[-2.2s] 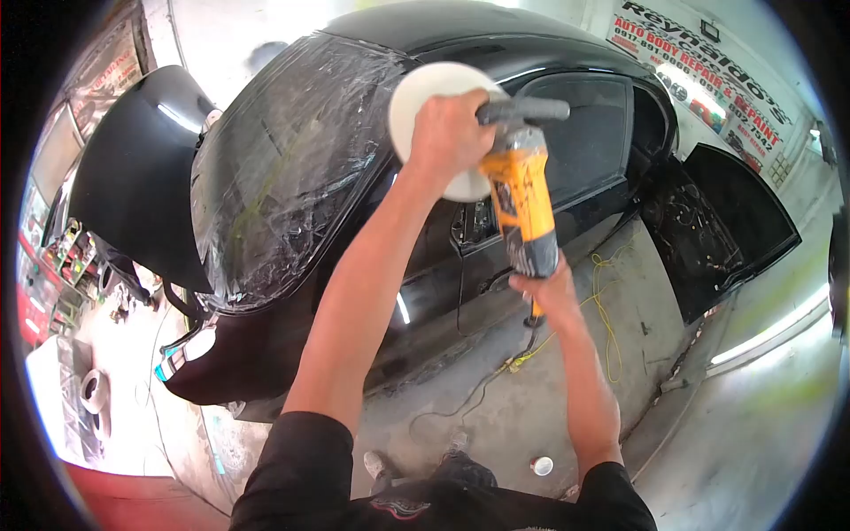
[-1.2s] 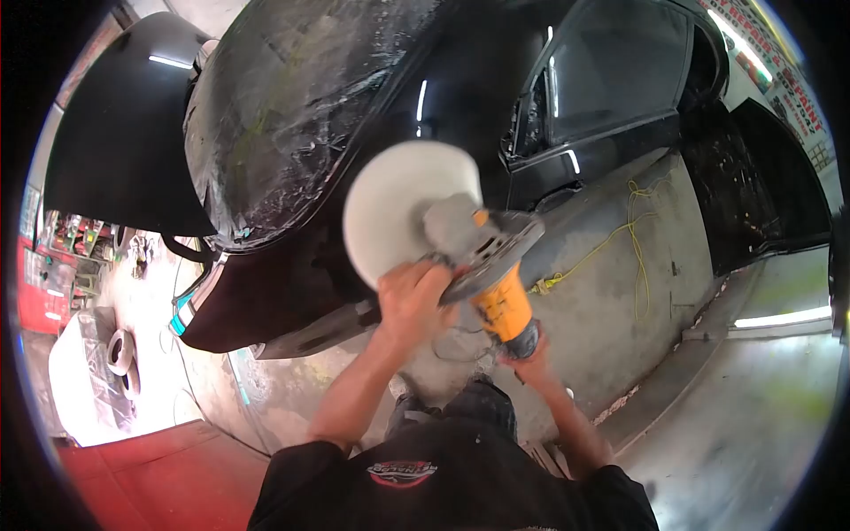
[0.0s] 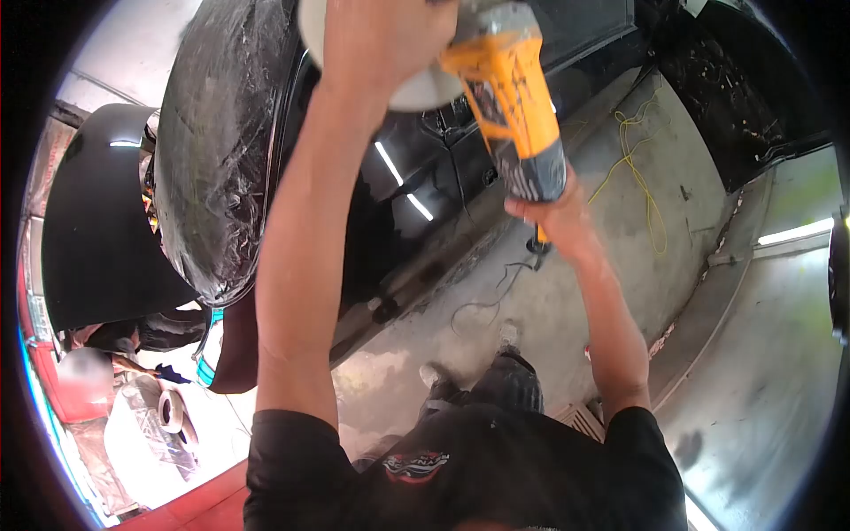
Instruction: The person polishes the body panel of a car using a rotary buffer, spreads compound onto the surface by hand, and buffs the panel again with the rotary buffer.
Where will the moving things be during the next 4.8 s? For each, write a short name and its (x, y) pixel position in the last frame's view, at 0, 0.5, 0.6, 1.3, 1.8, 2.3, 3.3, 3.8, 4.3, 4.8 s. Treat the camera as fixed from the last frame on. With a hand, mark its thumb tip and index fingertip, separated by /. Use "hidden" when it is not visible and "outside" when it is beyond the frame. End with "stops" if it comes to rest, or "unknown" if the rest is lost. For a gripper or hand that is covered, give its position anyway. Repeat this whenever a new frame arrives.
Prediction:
orange rotary buffer with wool pad: (489, 73) (460, 272) (456, 266) (421, 117) (377, 315) (470, 253) (453, 280) (388, 361) (488, 280) (471, 288)
left hand: (439, 0)/outside (447, 278)/(437, 282) (438, 271)/(427, 278) (364, 104)/(346, 73) (343, 360)/(333, 360) (443, 267)/(442, 248) (437, 308)/(432, 295) (372, 388)/(369, 391) (488, 273)/(489, 268) (474, 291)/(458, 305)
right hand: (508, 206)/(533, 164) (492, 365)/(510, 331) (490, 362)/(510, 324) (473, 256)/(503, 207) (444, 390)/(464, 354) (493, 362)/(515, 331) (484, 372)/(504, 342) (427, 430)/(442, 399) (478, 369)/(495, 343) (480, 373)/(496, 343)

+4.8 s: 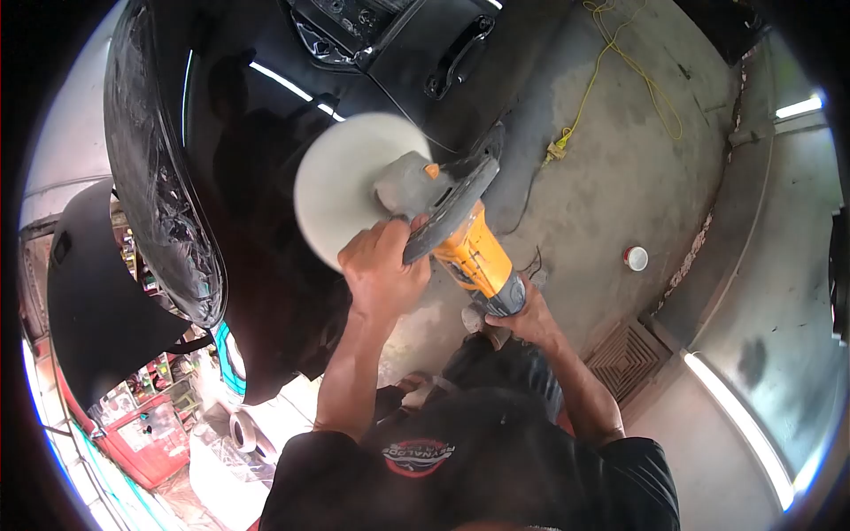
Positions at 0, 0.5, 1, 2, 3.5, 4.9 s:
orange rotary buffer with wool pad: (438, 219) (498, 108) (365, 326) (363, 325) (538, 304) (532, 305)
left hand: (423, 222)/(404, 246) (478, 80)/(468, 62) (346, 370)/(340, 380) (329, 383)/(318, 385) (547, 312)/(533, 309) (538, 319)/(526, 318)
right hand: (488, 317)/(501, 276) (525, 231)/(535, 204) (443, 385)/(455, 344) (448, 386)/(466, 344) (616, 283)/(615, 278) (629, 281)/(637, 271)

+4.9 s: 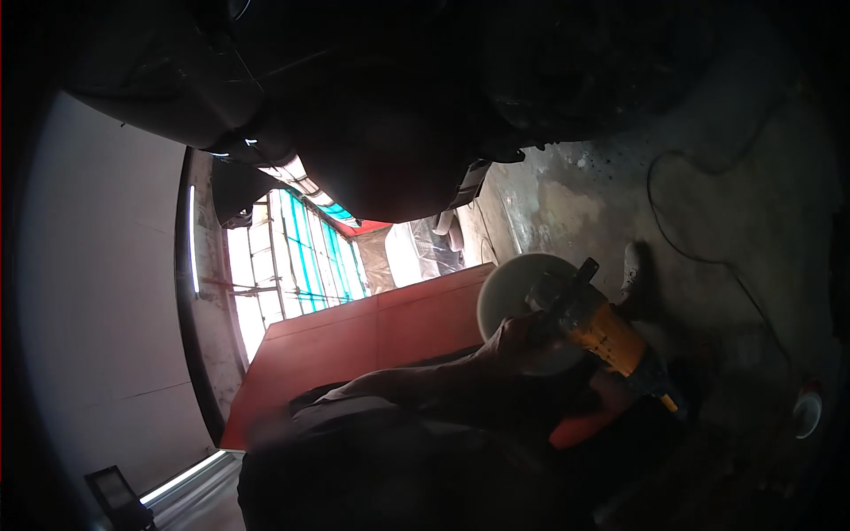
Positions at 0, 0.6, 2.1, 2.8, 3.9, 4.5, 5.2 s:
orange rotary buffer with wool pad: (582, 319) (564, 317) (437, 303) (424, 294) (382, 284) (359, 261) (399, 279)
left hand: (557, 345)/(554, 327) (549, 335)/(548, 316) (432, 301)/(436, 305) (419, 292)/(425, 294) (380, 287)/(382, 286) (363, 275)/(362, 271) (373, 297)/(370, 293)
right hand: (790, 407)/(806, 409) (784, 444)/(797, 436) (359, 243)/(347, 217) (381, 255)/(369, 242) (368, 228)/(355, 217) (366, 237)/(368, 229) (429, 291)/(437, 282)

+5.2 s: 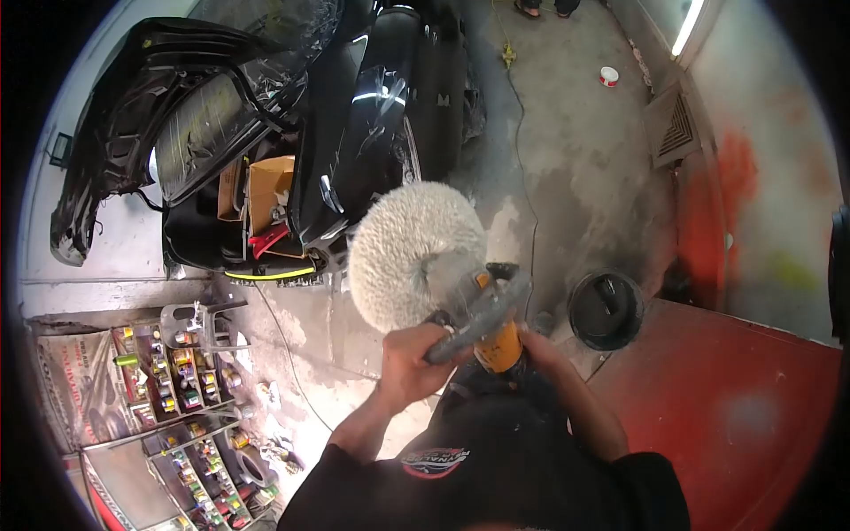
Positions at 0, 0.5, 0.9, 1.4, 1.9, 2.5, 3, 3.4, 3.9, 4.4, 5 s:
orange rotary buffer with wool pad: (465, 295) (455, 283) (455, 292) (493, 313) (478, 314) (457, 331) (439, 361) (439, 362) (449, 337) (435, 341) (437, 266)
left hand: (467, 348)/(451, 344) (453, 310)/(433, 309) (433, 318)/(416, 321) (469, 344)/(461, 346) (487, 336)/(474, 332) (466, 342)/(456, 341) (449, 368)/(439, 368) (460, 375)/(447, 371) (483, 367)/(467, 365) (469, 391)/(454, 389) (426, 319)/(408, 316)
right hand: (511, 332)/(499, 326) (507, 390)/(524, 327) (535, 366)/(530, 320) (589, 322)/(596, 318) (587, 332)/(592, 331) (676, 323)/(674, 322) (527, 222)/(535, 226) (697, 332)/(691, 336) (570, 278)/(575, 292) (432, 171)/(435, 132) (507, 308)/(501, 296)

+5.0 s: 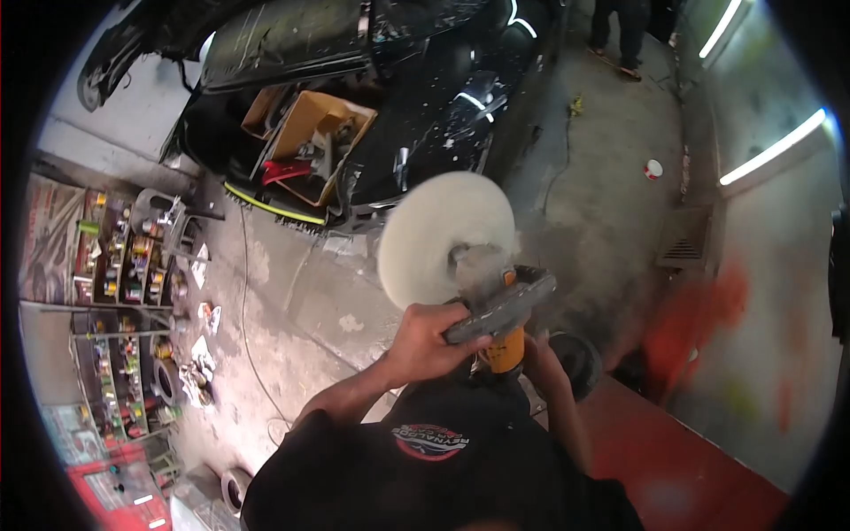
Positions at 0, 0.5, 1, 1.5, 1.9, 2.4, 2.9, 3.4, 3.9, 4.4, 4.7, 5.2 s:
orange rotary buffer with wool pad: (481, 285) (449, 272) (476, 261) (452, 248) (434, 263) (479, 236) (541, 149) (529, 162) (552, 127) (534, 150) (562, 90) (585, 37)
left hand: (484, 338)/(466, 328) (425, 298)/(408, 300) (452, 305)/(423, 301) (452, 303)/(430, 298) (415, 283)/(400, 286) (492, 228)/(471, 227) (555, 116)/(539, 112) (547, 133)/(531, 130) (567, 88)/(546, 85) (548, 120)/(529, 120) (573, 59)/(559, 58) (583, 11)/(574, 9)
right hand: (513, 342)/(508, 328) (483, 383)/(512, 319) (542, 411)/(543, 410) (549, 402)/(561, 389) (474, 376)/(495, 320) (519, 340)/(527, 300) (552, 258)/(558, 229) (566, 262)/(566, 234) (569, 228)/(574, 208) (567, 257)/(569, 227) (592, 183)/(591, 164) (612, 105)/(610, 95)

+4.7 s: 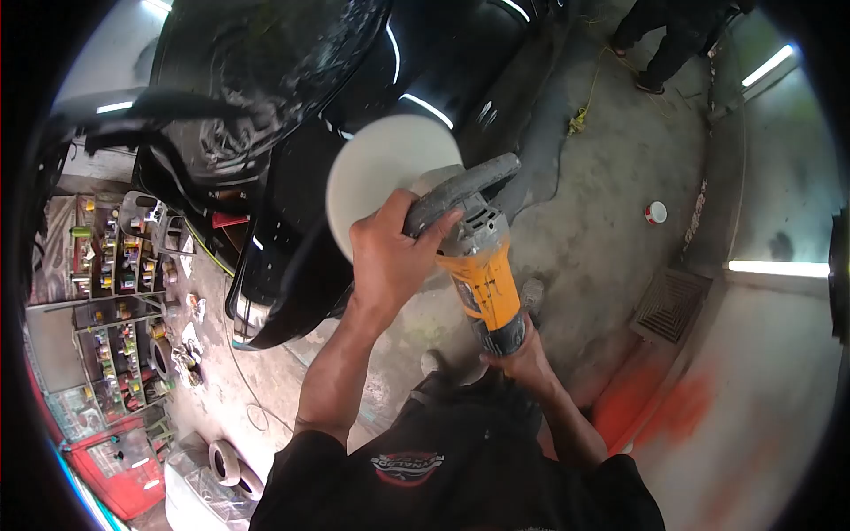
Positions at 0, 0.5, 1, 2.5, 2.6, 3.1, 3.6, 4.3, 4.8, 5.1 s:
orange rotary buffer with wool pad: (458, 228) (551, 91) (571, 46) (580, 46) (586, 42) (498, 136) (510, 103) outside outside (511, 52)
left hand: (453, 214)/(425, 214) (549, 43)/(530, 39) (581, 2)/(557, 1) (583, 3)/outside outside (463, 113)/(441, 117) (488, 64)/(468, 74) outside outside (501, 4)/(470, 11)
right hand: (483, 355)/(504, 312) (568, 220)/(577, 190) (584, 155)/(589, 138) (603, 155)/(604, 133) (607, 146)/(606, 129) (583, 248)/(584, 196) (593, 228)/(591, 179) (609, 95)/(607, 74) (594, 70)/(594, 51) (583, 177)/(588, 137)

